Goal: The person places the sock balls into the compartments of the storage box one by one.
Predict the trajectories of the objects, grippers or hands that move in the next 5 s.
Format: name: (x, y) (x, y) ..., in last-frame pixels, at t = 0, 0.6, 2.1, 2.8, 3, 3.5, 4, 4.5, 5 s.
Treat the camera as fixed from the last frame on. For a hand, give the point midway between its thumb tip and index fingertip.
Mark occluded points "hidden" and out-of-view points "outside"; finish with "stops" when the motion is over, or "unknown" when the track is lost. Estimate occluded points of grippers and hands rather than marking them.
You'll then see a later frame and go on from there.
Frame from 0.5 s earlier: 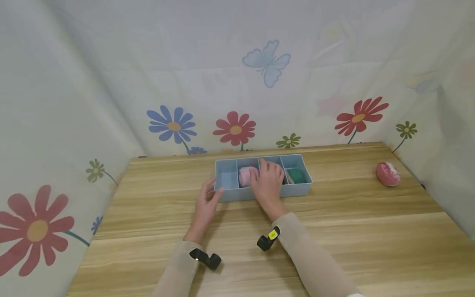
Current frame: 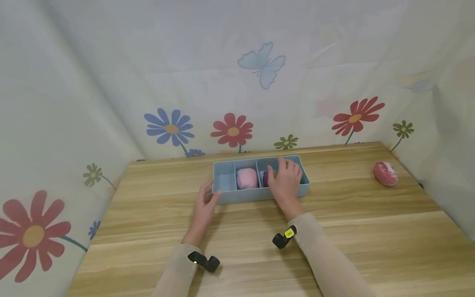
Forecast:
pink and white patterned sock ball: (385, 173) (385, 173) (385, 173) (384, 172) (384, 172) (384, 172) (377, 169) (366, 166) (351, 156)
right hand: (269, 161) (301, 160) (374, 172) (386, 174) (388, 175) (377, 172) (370, 168) (358, 164) (343, 156)

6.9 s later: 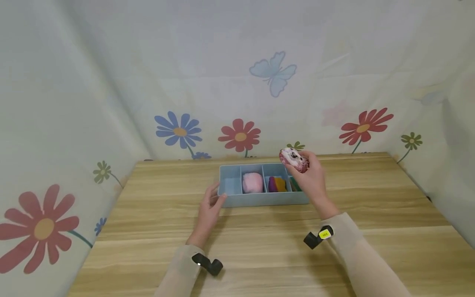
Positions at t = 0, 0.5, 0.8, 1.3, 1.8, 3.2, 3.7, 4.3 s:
pink and white patterned sock ball: (294, 160) (277, 163) (268, 166) (250, 168) (235, 173) (232, 184) stops
right hand: (286, 159) (270, 161) (261, 165) (244, 168) (230, 172) (227, 185) (233, 188) (230, 184)

